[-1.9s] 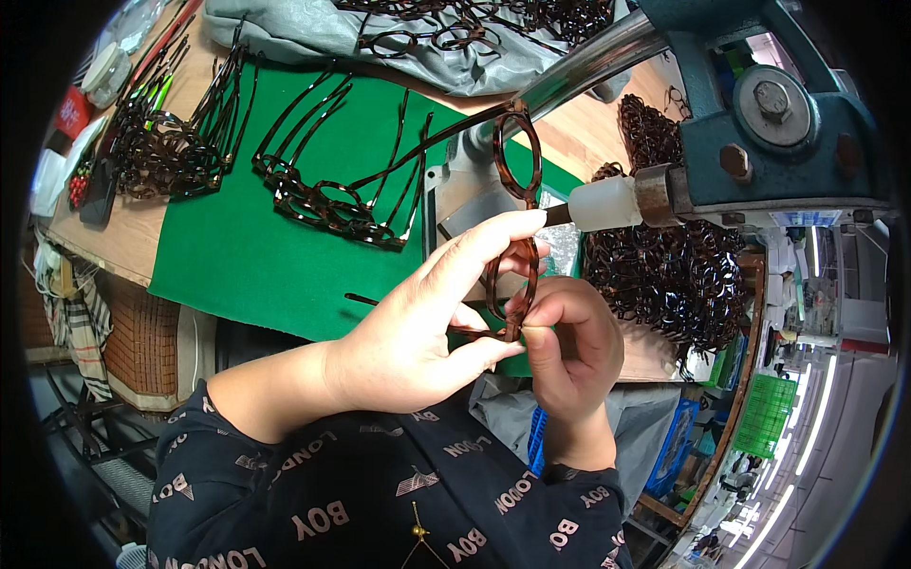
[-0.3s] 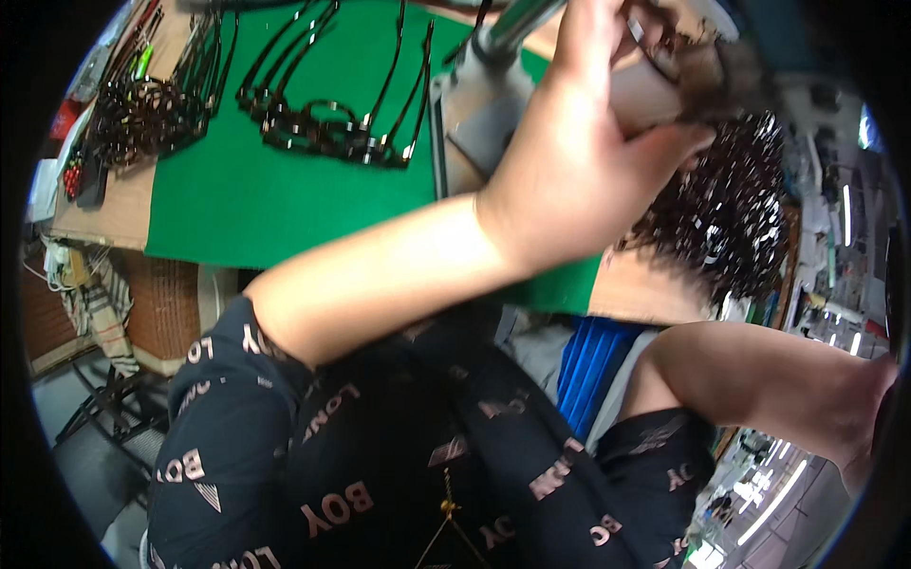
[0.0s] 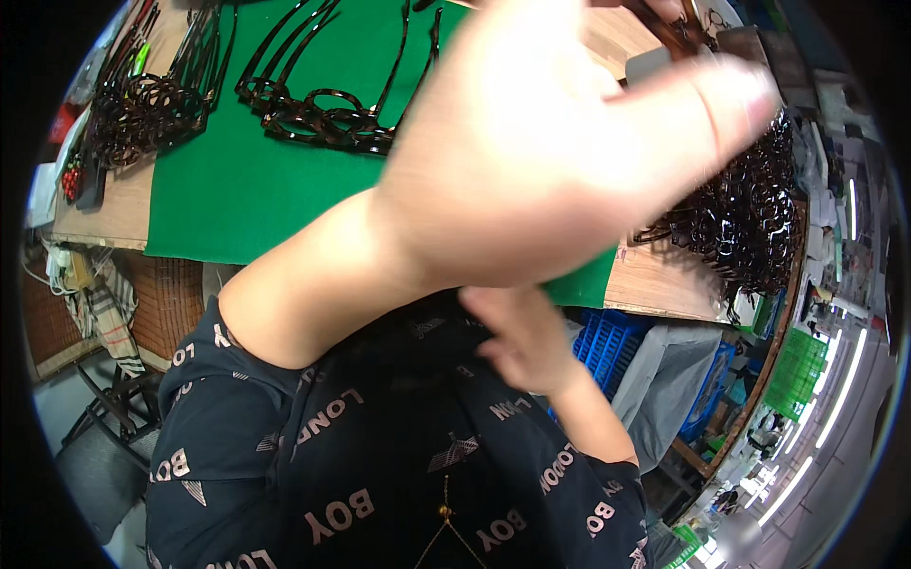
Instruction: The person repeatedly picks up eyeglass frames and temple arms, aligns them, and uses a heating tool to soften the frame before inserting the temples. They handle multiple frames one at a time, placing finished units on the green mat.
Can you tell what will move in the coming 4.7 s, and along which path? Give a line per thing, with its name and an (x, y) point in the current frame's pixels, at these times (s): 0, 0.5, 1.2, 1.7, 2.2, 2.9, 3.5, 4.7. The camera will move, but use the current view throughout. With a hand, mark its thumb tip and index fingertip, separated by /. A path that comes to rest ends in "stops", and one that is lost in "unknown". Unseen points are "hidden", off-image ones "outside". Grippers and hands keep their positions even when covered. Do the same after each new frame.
tortoiseshell round eyeglass frame: (669, 28) outside (393, 319) (472, 319) (476, 321) (494, 326) (492, 316) (498, 317)
left hand: (673, 101)/outside (315, 110)/outside (483, 434)/(500, 382) (517, 373)/(537, 341) (522, 375)/(536, 345) (547, 377)/(548, 365) (545, 368)/(543, 363) (556, 373)/(555, 367)
right hand: (488, 351)/(490, 281) (565, 281)/(600, 224) (572, 257)/(577, 252) (569, 258)/(578, 254) (579, 260)/(586, 256) (574, 265)/(584, 260) (549, 255)/(557, 248) (558, 250)/(562, 243)

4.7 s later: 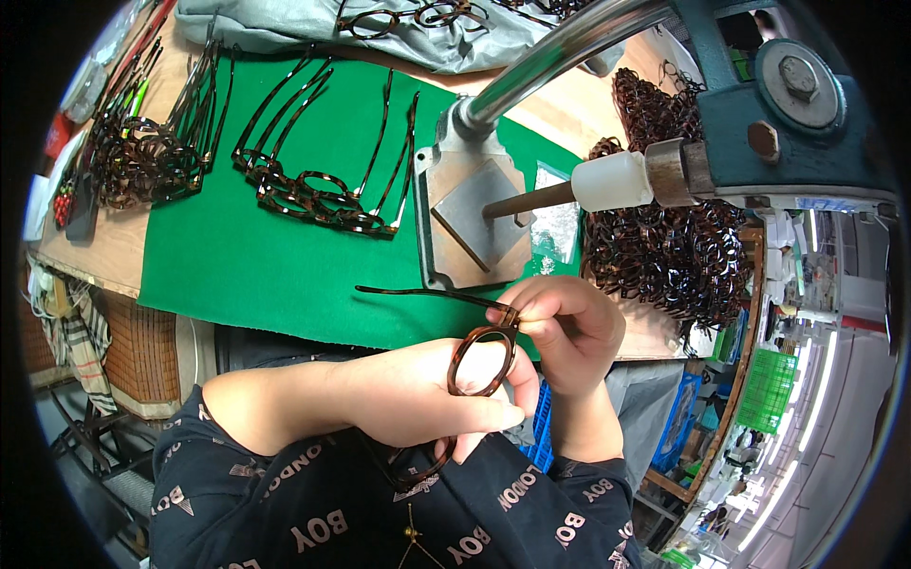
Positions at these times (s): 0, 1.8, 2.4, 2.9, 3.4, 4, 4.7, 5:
tortoiseshell round eyeglass frame: (473, 378) (608, 243) (369, 232) (329, 225) stops
tortoiseshell round eyeglass frame: hidden hidden hidden hidden (153, 36) (293, 243) (153, 200) (479, 210)
left hand: (522, 419)/(521, 415) (662, 248)/(607, 314) (371, 265)/(332, 233) outside outside (262, 285)/(249, 265) (202, 281)/(162, 150) (474, 347)/(462, 140)
right hand: (519, 322)/(522, 316) (834, 377)/(863, 317) (635, 297)/(652, 263) (581, 313)/(590, 293) (537, 295)/(545, 290) (538, 303)/(544, 297) stops

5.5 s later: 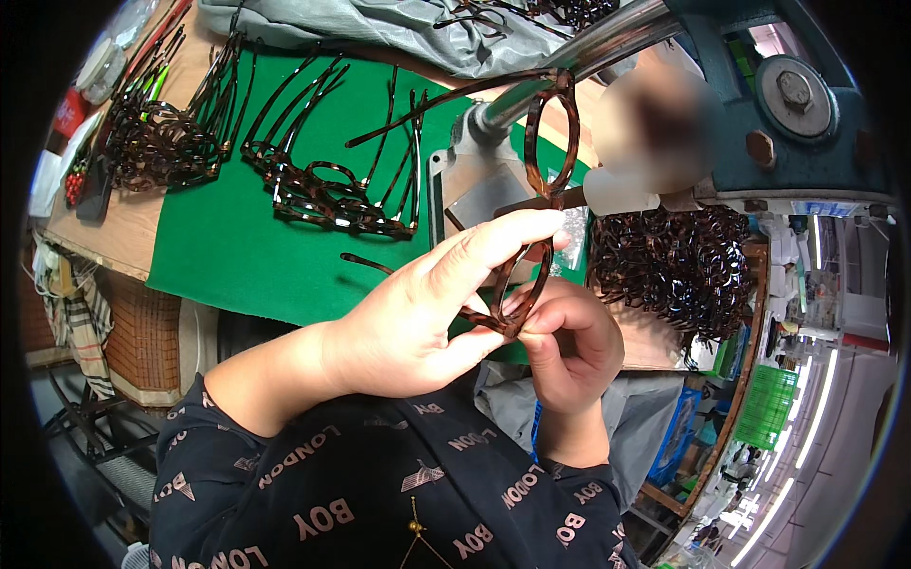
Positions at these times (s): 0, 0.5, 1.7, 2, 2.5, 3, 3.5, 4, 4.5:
tortoiseshell round eyeglass frame: (541, 206) (537, 211) (615, 137) (486, 166) (442, 366) (466, 373) (468, 372) (480, 369) (478, 365)
left hand: (491, 332)/(552, 210) (511, 336)/(546, 201) (632, 237)/(610, 84) (531, 261)/(492, 89) (455, 485)/(476, 431) (512, 398)/(522, 384) (507, 388)/(513, 382) (522, 390)/(519, 386) (521, 384)/(522, 387)

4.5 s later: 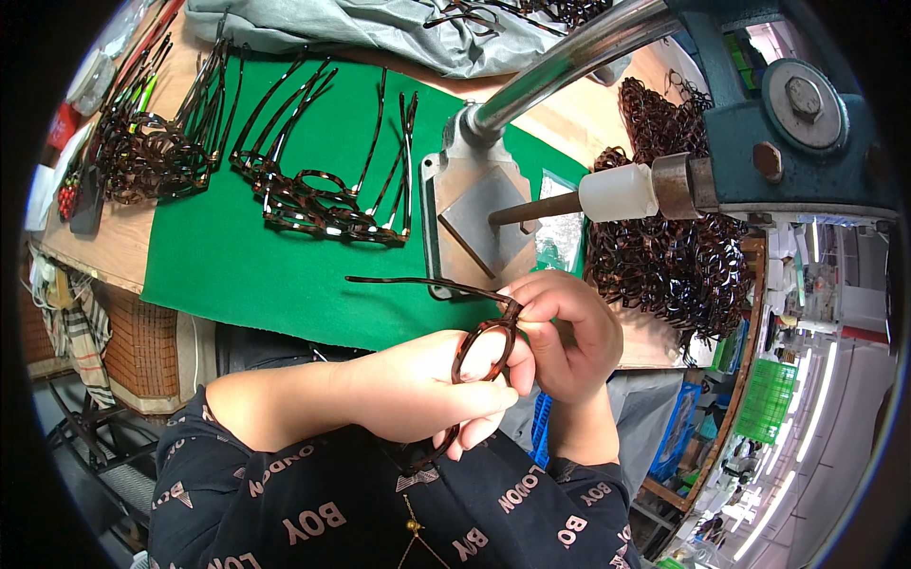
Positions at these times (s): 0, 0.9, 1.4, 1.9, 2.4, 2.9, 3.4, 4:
tortoiseshell round eyeglass frame: (473, 376) (585, 272) (613, 273) (625, 281) (435, 269) (345, 270) (347, 290) (356, 317)
bunch of tortoiseshell eyeglass frames: (313, 199) (313, 199) (313, 199) (313, 199) (313, 199) (313, 199) (290, 208) (281, 213)
left hand: (516, 394)/(518, 396) (645, 254)/(630, 315) (673, 238)/(661, 310) (676, 240)/(658, 319) (458, 317)/(399, 304) (401, 263)/(394, 233) (402, 302)/(392, 287) (384, 330)/(378, 318)
right hand: (517, 317)/(522, 312) (690, 314)/(697, 303) unknown

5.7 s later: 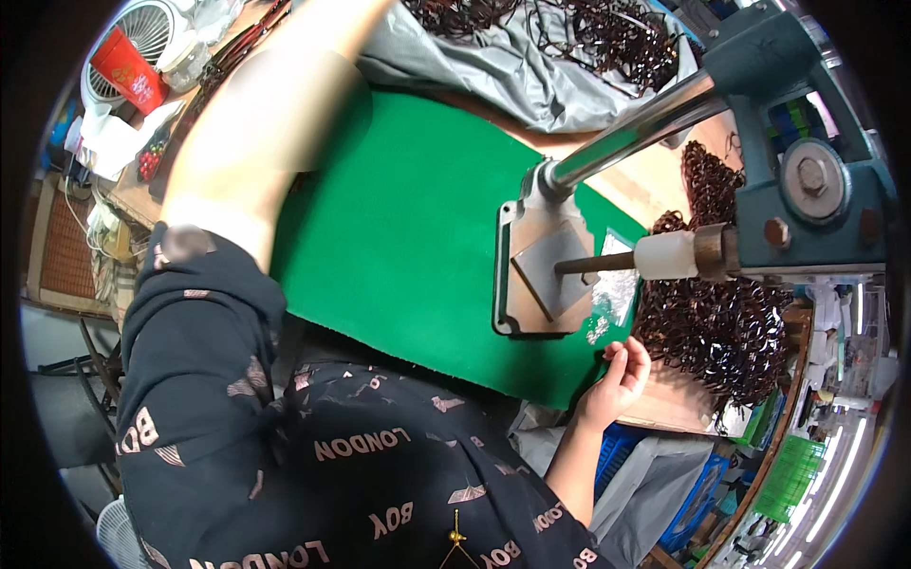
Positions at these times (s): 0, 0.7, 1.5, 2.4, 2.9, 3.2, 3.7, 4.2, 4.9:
tortoiseshell round eyeglass frame: hidden hidden (530, 302) (471, 204) (461, 207) (465, 211) (472, 225) (488, 233) (564, 246)
left hand: outside outside (453, 240)/(494, 165) (452, 304)/(468, 206) (459, 306)/(444, 192) (467, 311)/(440, 193) (474, 322)/(449, 200) (477, 332)/(476, 207) (515, 353)/(569, 252)
right hand: (623, 354)/(630, 343) (516, 339)/(591, 252) (492, 376)/(474, 365) (582, 380)/(596, 371) (578, 368)/(585, 366) (581, 373)/(589, 371) (583, 368)/(590, 365) (581, 368)/(586, 368) (537, 355)/(550, 350)

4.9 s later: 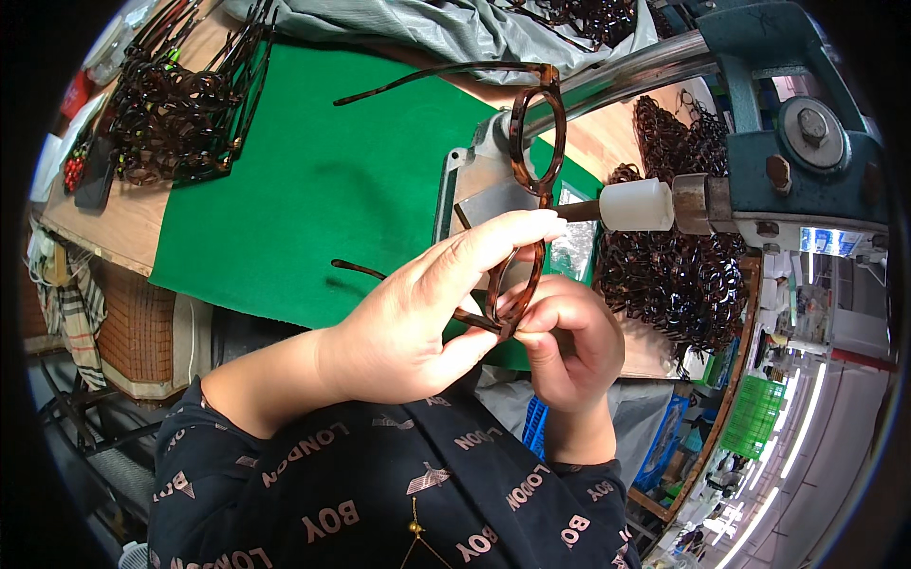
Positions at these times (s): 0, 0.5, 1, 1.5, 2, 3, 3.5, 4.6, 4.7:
tortoiseshell round eyeglass frame: (530, 206) (527, 208) (534, 198) (562, 199) (556, 197) (614, 111) (626, 162) (436, 317) (440, 326)
left hand: (483, 328)/(540, 214) (490, 331)/(531, 199) (529, 341)/(539, 178) (554, 342)/(568, 177) (550, 332)/(570, 178) (635, 253)/(619, 104) (642, 249)/(624, 87) (498, 354)/(499, 337) (497, 367)/(503, 349)
right hand: (509, 328)/(523, 321) (516, 323)/(525, 318) (535, 319)/(550, 294) (559, 319)/(562, 305) (556, 307)/(559, 296) unknown

